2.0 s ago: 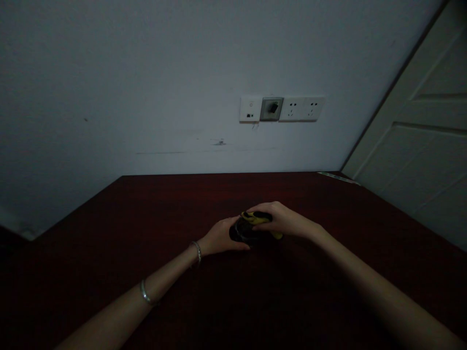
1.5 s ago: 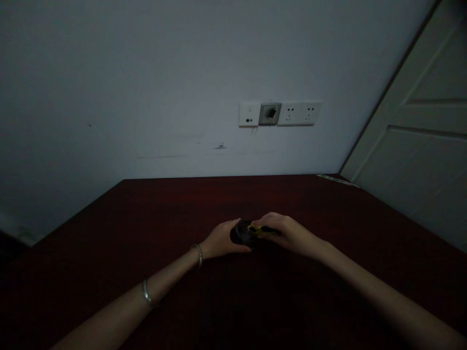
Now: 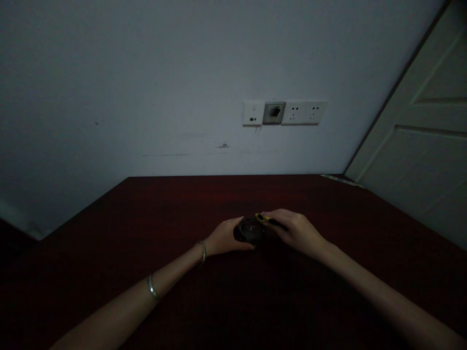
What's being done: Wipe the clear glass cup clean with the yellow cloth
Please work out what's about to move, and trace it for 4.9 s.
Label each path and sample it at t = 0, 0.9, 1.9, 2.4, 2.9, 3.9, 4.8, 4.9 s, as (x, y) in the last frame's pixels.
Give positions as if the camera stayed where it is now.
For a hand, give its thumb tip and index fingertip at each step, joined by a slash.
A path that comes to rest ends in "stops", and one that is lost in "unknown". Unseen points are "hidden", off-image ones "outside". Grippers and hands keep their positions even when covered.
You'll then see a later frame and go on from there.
yellow cloth with black trim: (265, 221) (269, 235) (268, 235) (269, 233) (250, 247) (269, 238) (264, 239) (269, 236)
right hand: (269, 225)/(259, 218) (273, 240)/(260, 232) (270, 242)/(260, 233) (272, 236)/(261, 230) (261, 253)/(244, 243) (281, 243)/(262, 237) (277, 243)/(259, 238) (280, 241)/(262, 234)

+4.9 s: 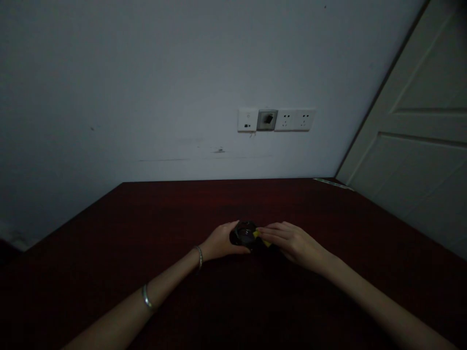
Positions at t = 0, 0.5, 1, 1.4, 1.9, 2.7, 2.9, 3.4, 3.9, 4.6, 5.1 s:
yellow cloth with black trim: (263, 239) (248, 219) (258, 236) (264, 232) (281, 236) (244, 224) (225, 206) (242, 215) (245, 224) (244, 232) (242, 216)
left hand: (250, 254)/(245, 226) (249, 253)/(246, 229) (249, 254)/(244, 228) (249, 254)/(246, 229) (248, 261)/(241, 216) (246, 223)/(245, 211) (226, 204)/(226, 197) (236, 221)/(245, 210) (234, 229)/(252, 222) (223, 246)/(244, 233) (223, 228)/(244, 212)
right hand: (274, 243)/(257, 237) (255, 222)/(244, 218) (272, 248)/(255, 236) (269, 236)/(261, 230) (272, 220)/(270, 216) (256, 213)/(253, 197) (257, 240)/(259, 204) (251, 256)/(255, 215) (252, 253)/(253, 216) (251, 253)/(253, 220) (251, 253)/(252, 220)

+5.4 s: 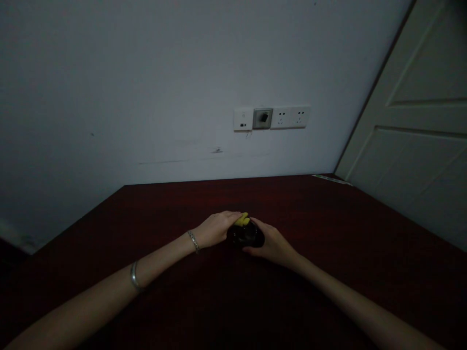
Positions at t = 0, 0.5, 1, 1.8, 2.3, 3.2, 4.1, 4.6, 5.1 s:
yellow cloth with black trim: (242, 221) (239, 225) (237, 236) (237, 220) (232, 236) (240, 238) (240, 209) (256, 209) (250, 222)
left hand: (232, 227)/(246, 215) (222, 236)/(241, 224) (214, 251)/(238, 233) (230, 222)/(246, 220) (218, 247)/(237, 235) (231, 250)/(247, 236) (241, 210)/(243, 194) (242, 221)/(242, 194) (247, 260)/(238, 210)
right hand: (247, 249)/(247, 217) (246, 250)/(248, 219) (246, 251)/(247, 220) (246, 251)/(245, 219) (246, 252)/(246, 221) (246, 251)/(246, 221) (248, 244)/(251, 209) (259, 216)/(257, 202) (259, 231)/(242, 217)

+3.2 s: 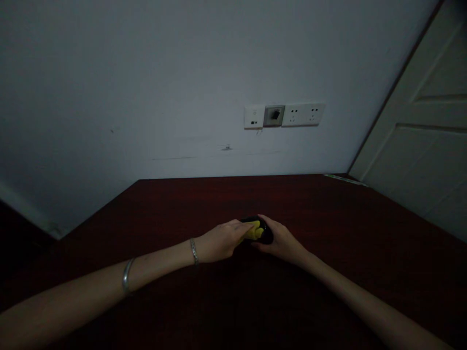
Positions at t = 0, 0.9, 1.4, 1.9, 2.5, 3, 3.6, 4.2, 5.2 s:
yellow cloth with black trim: (252, 230) (253, 203) (268, 204) (261, 216) (261, 219) (261, 225) (262, 232) (257, 218) (267, 215)
left hand: (243, 241)/(259, 229) (253, 204)/(255, 189) (254, 214)/(254, 189) (258, 252)/(248, 205) (259, 247)/(247, 207) (258, 247)/(246, 208) (258, 247)/(246, 210) (258, 246)/(247, 212) (261, 248)/(252, 208)
right hand: (256, 244)/(256, 216) (259, 237)/(262, 204) (270, 210)/(268, 198) (270, 225)/(253, 211) (272, 225)/(246, 210) (277, 242)/(256, 218) (274, 243)/(250, 224) (270, 233)/(251, 229) (272, 214)/(260, 198)

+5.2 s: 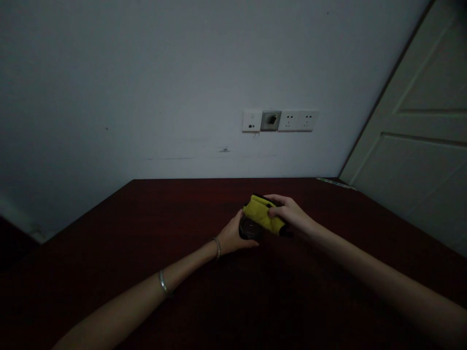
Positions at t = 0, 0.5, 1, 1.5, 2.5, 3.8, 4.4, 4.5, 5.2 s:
yellow cloth with black trim: (265, 215) (272, 212) (242, 191) (254, 220) (250, 227) (257, 194) (284, 184) (288, 183) (284, 190)
left hand: (259, 247)/(250, 209) (255, 220)/(250, 200) (239, 194)/(242, 186) (244, 221)/(258, 224) (251, 226)/(261, 221) (254, 187)/(245, 172) (262, 227)/(249, 190) (260, 238)/(251, 197) (256, 244)/(254, 206)
right hand: (269, 214)/(257, 199) (277, 212)/(273, 195) (261, 234)/(264, 203) (254, 246)/(255, 215) (254, 242)/(256, 217) (260, 196)/(255, 179) (281, 173)/(274, 175) (286, 171)/(277, 174) (281, 180)/(272, 182)

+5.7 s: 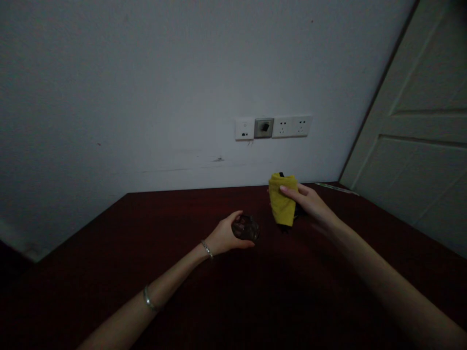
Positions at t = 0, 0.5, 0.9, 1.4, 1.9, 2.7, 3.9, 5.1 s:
clear glass cup: (246, 228) (243, 232) (241, 231) (241, 238) (240, 235) (238, 236) (237, 233) (233, 223)
yellow cloth with black trim: (283, 200) (286, 210) (282, 212) (263, 226) (251, 249) (252, 245) (250, 243) (255, 241)
left hand: (254, 247)/(245, 212) (248, 267)/(238, 210) (250, 261)/(236, 209) (255, 275)/(236, 213) (255, 277)/(239, 214) (256, 273)/(236, 212) (251, 264)/(232, 211) (248, 243)/(230, 207)
right hand: (279, 189)/(274, 187) (285, 215)/(267, 191) (280, 216)/(265, 195) (268, 229)/(248, 208) (271, 254)/(241, 240) (274, 251)/(242, 234) (272, 247)/(242, 231) (273, 243)/(248, 226)

